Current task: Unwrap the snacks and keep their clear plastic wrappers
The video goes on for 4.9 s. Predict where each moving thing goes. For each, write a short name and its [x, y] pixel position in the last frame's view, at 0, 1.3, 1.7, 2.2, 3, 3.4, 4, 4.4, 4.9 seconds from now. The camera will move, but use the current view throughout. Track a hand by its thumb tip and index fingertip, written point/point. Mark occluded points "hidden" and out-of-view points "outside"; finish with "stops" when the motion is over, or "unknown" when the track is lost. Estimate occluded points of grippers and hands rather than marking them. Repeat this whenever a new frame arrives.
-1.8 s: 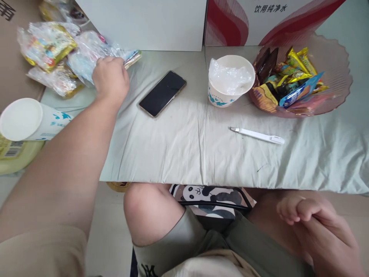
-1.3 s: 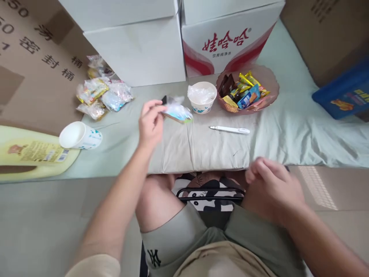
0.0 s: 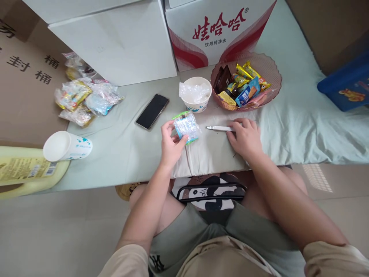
green and blue snack packets: [187, 127] [186, 128] [198, 139] [201, 134] [203, 134] [201, 133] [202, 133] [217, 140] [260, 113]
clear plastic wrapper: [187, 126] [187, 126] [196, 135] [197, 134] [187, 132] [187, 147] [191, 153] [191, 148] [192, 139]
left hand: [189, 136]/[174, 123] [191, 137]/[173, 120] [196, 140]/[184, 123] [167, 137]/[166, 128] [163, 135]/[168, 134] [171, 133]/[166, 130] [184, 135]/[180, 139] [180, 137]/[173, 143] [172, 130]/[169, 132]
right hand: [228, 130]/[228, 127] [225, 131]/[222, 130] [208, 147]/[203, 134] [236, 130]/[229, 132] [222, 144]/[217, 147] [214, 146]/[208, 136] [209, 145]/[202, 134] [206, 148]/[204, 135] [252, 111]/[250, 107]

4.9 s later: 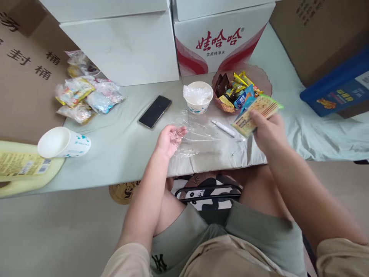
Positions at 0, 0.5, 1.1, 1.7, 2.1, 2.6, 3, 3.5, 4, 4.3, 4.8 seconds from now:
green and blue snack packets: [255, 114] [246, 67] [229, 79] stops
left hand: [177, 128]/[173, 131] [173, 127]/[171, 130] [172, 127]/[171, 129] [174, 136]/[171, 125] [173, 136]/[168, 127] [168, 134]/[163, 124] [163, 130]/[155, 122] [182, 151]/[169, 125] [167, 126]/[165, 133] [168, 129]/[166, 134] [166, 132]/[165, 140]
right hand: [250, 111]/[247, 109] [231, 59]/[237, 59] [217, 147]/[214, 137] [224, 139]/[224, 128] [245, 125]/[246, 117] [203, 175]/[193, 169] [229, 147]/[228, 149] [246, 127]/[248, 131] [230, 134]/[234, 130] [228, 140]/[230, 127] [229, 138]/[227, 132]

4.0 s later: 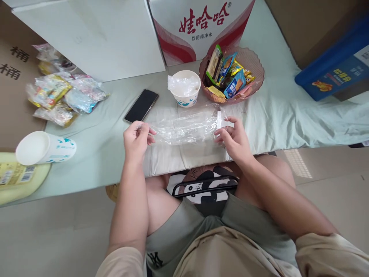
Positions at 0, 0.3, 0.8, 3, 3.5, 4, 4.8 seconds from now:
clear plastic wrapper: [184, 129] [185, 129] [184, 137] [194, 139] [194, 138] [192, 138] [165, 142]
left hand: [150, 123]/[150, 130] [154, 126]/[153, 131] [152, 130]/[152, 138] [161, 142]/[162, 138] [161, 142]/[163, 139] [161, 138]/[162, 137] [118, 122]/[140, 115]

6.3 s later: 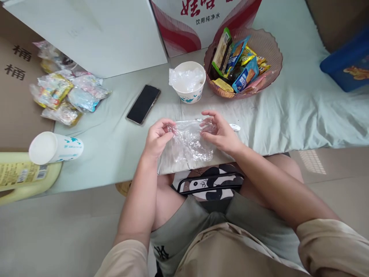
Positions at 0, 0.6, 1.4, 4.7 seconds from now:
clear plastic wrapper: [189, 141] [186, 127] [189, 136] [187, 82]
left hand: [175, 134]/[172, 124] [178, 131]/[178, 125] [169, 126]/[172, 132] unknown
right hand: [201, 135]/[200, 116] [196, 129]/[203, 130] [214, 116]/[206, 136] [190, 147]/[187, 149]

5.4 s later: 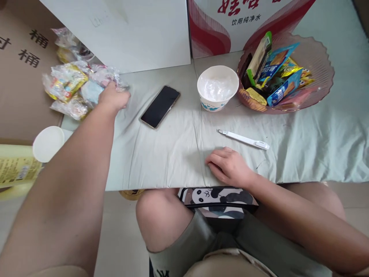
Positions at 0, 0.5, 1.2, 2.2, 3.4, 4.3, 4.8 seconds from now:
white utility knife: [244, 139] [244, 139] [244, 139] [244, 139] [244, 139] [245, 134] [234, 140]
pink and purple snack packets: [119, 73] [129, 70] [173, 84] [227, 139] [223, 146] [210, 115] [226, 125]
clear plastic wrapper: [121, 69] [132, 63] [173, 80] [226, 137] [223, 147] [211, 113] [227, 124]
right hand: [210, 163]/[207, 166] [210, 163]/[206, 166] [210, 162]/[204, 162] [222, 153]/[219, 136] [222, 148]/[224, 141] [240, 140]/[241, 139] [228, 147]/[226, 149]

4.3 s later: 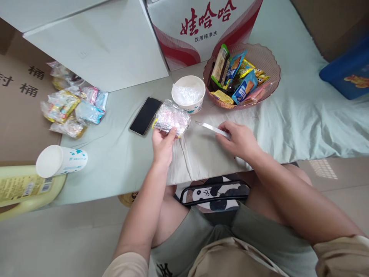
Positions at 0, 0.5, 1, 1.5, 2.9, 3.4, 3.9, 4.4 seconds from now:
white utility knife: [216, 130] [200, 137] [216, 128] [221, 130] stops
pink and purple snack packets: [171, 119] [187, 125] [178, 125] [198, 140] [197, 149] [197, 150] [198, 151] [214, 141]
clear plastic wrapper: [172, 118] [188, 125] [178, 123] [196, 138] [187, 149] [187, 153] [185, 151] [189, 146]
left hand: [178, 127]/[168, 122] [191, 135]/[182, 127] [180, 132]/[172, 126] [190, 143]/[180, 125] [151, 134]/[151, 132] [179, 148]/[175, 150] [177, 158]/[171, 140] [164, 150]/[160, 135]
right hand: [216, 136]/[218, 135] [202, 143]/[203, 146] [218, 131]/[219, 130] [209, 138]/[208, 130] [209, 175]/[210, 173] [209, 156]/[200, 143] [206, 156]/[194, 139] [203, 149]/[209, 131]

